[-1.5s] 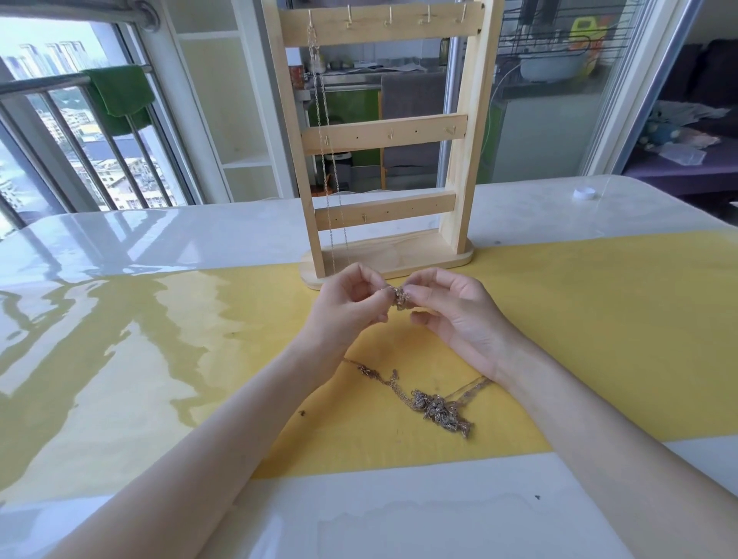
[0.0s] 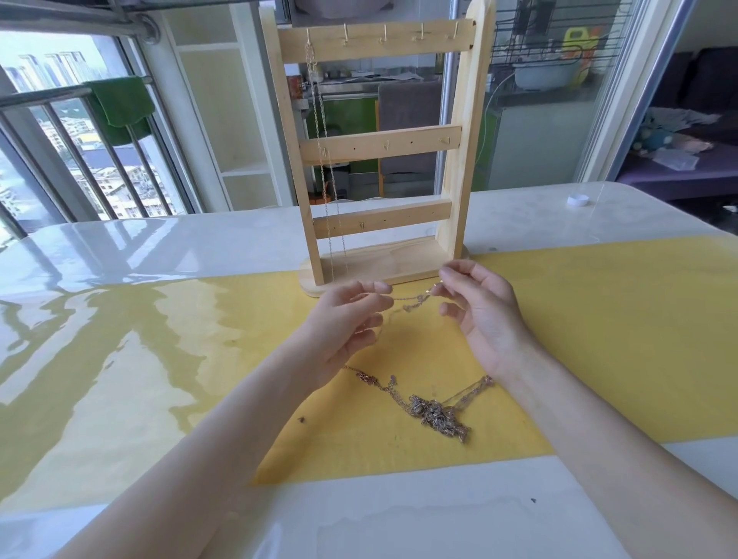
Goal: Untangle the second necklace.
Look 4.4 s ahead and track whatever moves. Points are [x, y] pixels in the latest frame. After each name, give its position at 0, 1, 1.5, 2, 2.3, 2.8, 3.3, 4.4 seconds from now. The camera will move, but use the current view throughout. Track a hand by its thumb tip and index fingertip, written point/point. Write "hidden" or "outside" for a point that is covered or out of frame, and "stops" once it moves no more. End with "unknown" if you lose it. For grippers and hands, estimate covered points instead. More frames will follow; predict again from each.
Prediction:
thin gold chain necklace: [415, 302] [396, 311] [401, 316] [389, 324] [390, 329] [406, 317] [393, 319] [398, 286]
left hand: [391, 300]/[394, 294] [393, 299]/[399, 311] [401, 307]/[401, 317] [388, 309]/[392, 316] [389, 311]/[388, 320] [400, 317]/[403, 320] [397, 305]/[392, 315] [375, 275]/[375, 279]
right hand: [436, 272]/[442, 267] [412, 291]/[414, 279] [400, 309]/[405, 287] [387, 316]/[391, 295] [392, 320]/[392, 305] [407, 306]/[416, 285] [398, 306]/[387, 306] [416, 282]/[414, 290]

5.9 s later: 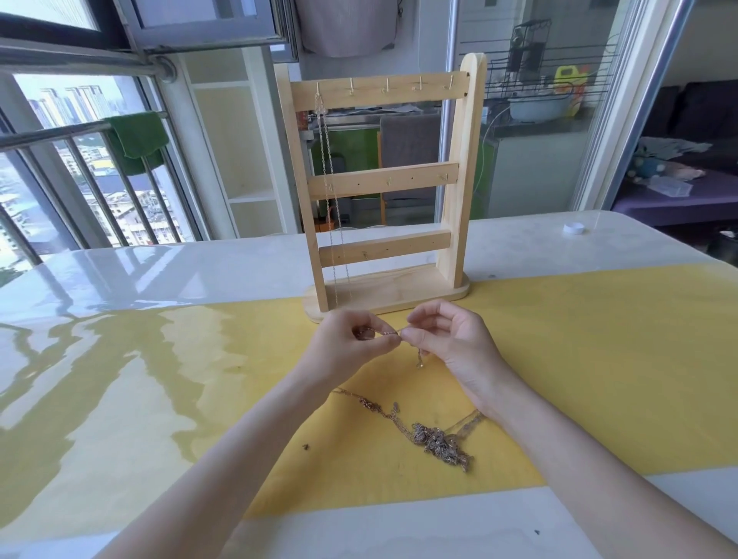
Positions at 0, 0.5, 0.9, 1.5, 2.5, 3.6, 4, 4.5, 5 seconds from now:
thin gold chain necklace: [405, 339] [389, 341] [409, 336] [397, 330] [401, 339] [394, 345] [402, 320] [400, 322] [403, 312]
left hand: [402, 334]/[395, 340] [383, 324]/[385, 328] [402, 334]/[395, 333] [409, 340]/[411, 344] [401, 328]/[398, 345] [406, 326]/[401, 347] [371, 319]/[365, 321] [388, 306]/[386, 319] [378, 305]/[403, 309]
right hand: [399, 333]/[408, 321] [392, 346]/[396, 327] [415, 325]/[411, 308] [422, 310]/[424, 290] [400, 331]/[403, 335] [394, 350]/[390, 340] [432, 317]/[442, 323] [410, 308]/[423, 317] [419, 304]/[431, 304]

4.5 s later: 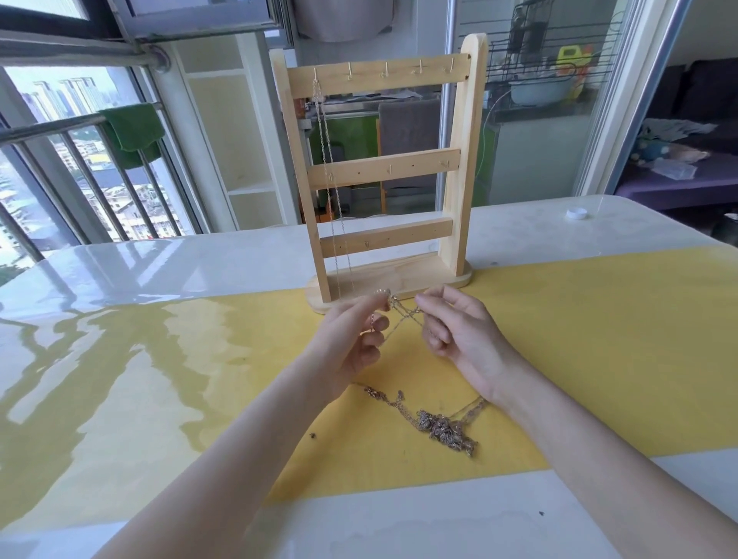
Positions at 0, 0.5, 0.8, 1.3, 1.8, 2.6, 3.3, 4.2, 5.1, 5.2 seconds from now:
left hand: [392, 295]/[390, 309] [381, 295]/[406, 298] [387, 297]/[399, 289] [391, 298]/[376, 254] [402, 311]/[396, 251] [398, 317]/[414, 267] [414, 323]/[410, 320] [401, 307]/[392, 294] [368, 300]/[365, 286] [360, 297]/[358, 285]
right hand: [413, 297]/[427, 306] [422, 293]/[435, 292] [420, 295]/[429, 283] [403, 314]/[404, 303] [425, 293]/[419, 289] [421, 308]/[428, 316] [410, 315]/[410, 317] [402, 309]/[402, 307] [422, 305]/[433, 304] [428, 299]/[444, 294]

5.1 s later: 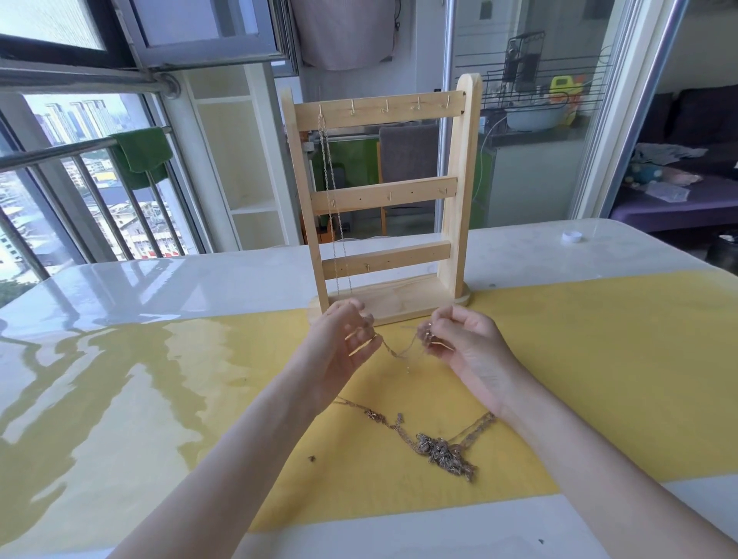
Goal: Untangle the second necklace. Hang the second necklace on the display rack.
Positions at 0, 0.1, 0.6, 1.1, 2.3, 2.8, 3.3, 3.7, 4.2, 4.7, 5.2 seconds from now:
thin gold chain necklace: [406, 346] [399, 338] [410, 351] [411, 357] [399, 341] [401, 352] [405, 344] [403, 332] [412, 342] [409, 322] [402, 316]
left hand: [368, 321]/[365, 307] [360, 319]/[359, 307] [403, 330]/[408, 327] [402, 331]/[405, 336] [402, 324]/[397, 331] [396, 330]/[395, 343] [409, 338]/[400, 353] [370, 304]/[374, 308] [383, 296]/[395, 346] [358, 280]/[413, 325] [333, 278]/[400, 315]
right hand: [421, 326]/[432, 326] [427, 320]/[442, 317] [408, 330]/[414, 315] [409, 338]/[417, 315] [400, 333]/[408, 312] [396, 337]/[403, 317] [413, 338]/[408, 342] [404, 322]/[416, 331] [420, 317]/[431, 323] [416, 317]/[420, 323] [433, 308]/[437, 301]

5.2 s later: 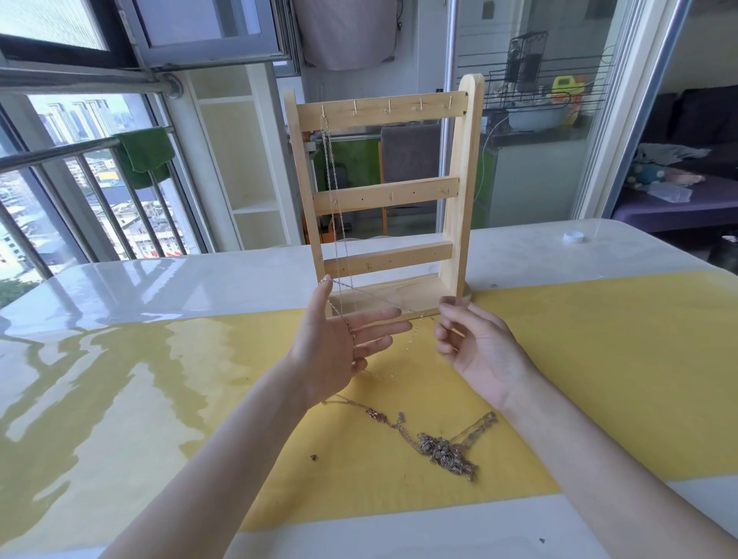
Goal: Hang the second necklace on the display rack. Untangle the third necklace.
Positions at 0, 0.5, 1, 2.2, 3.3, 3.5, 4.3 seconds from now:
thin gold chain necklace: [404, 317] [378, 339] [351, 265] [362, 183] [363, 194] stops
tangled bunch of silver necklaces: [443, 452] [443, 452] [443, 452] [443, 452] [443, 452] [447, 460] [428, 431]
left hand: [335, 279]/[402, 316] [366, 265]/[413, 304] [341, 196]/[362, 196] [335, 120]/[352, 124] [389, 381]/[395, 370] [417, 430]/[418, 414] [401, 351]/[403, 347]
right hand: [435, 308]/[439, 302] [390, 347]/[393, 345] [343, 211]/[338, 213] [358, 66]/[359, 82] [395, 332]/[394, 342] [416, 442]/[428, 428] [403, 349]/[402, 353]

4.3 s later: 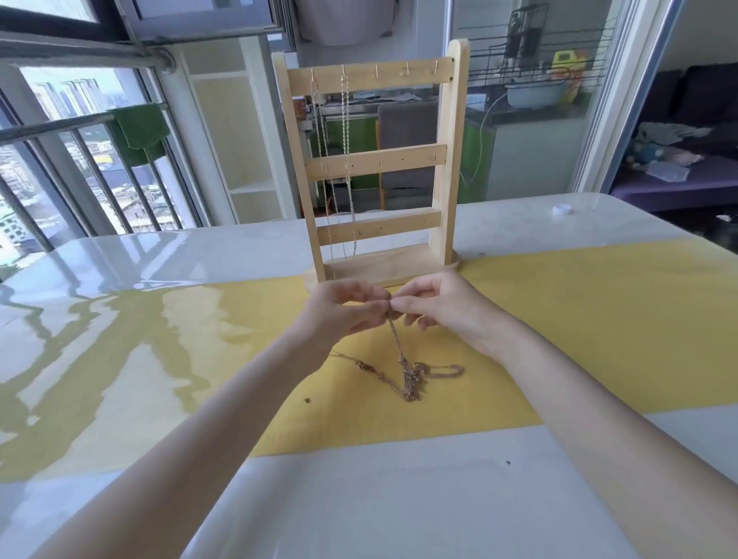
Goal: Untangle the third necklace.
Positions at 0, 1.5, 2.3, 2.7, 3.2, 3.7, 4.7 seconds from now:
tangled bunch of silver necklaces: [409, 373] [394, 336] [394, 337] [389, 337] stops
left hand: [387, 306]/[389, 303] [387, 287]/[392, 292] [384, 289]/[378, 293] [385, 286]/[381, 292] [377, 292]/[381, 288] [384, 295]/[385, 290] [380, 285]/[378, 292]
right hand: [389, 304]/[388, 308] [388, 285]/[384, 292] [384, 285]/[381, 297] [385, 292]/[383, 297] [383, 294]/[384, 295] [385, 284]/[378, 288] [381, 277]/[379, 279]

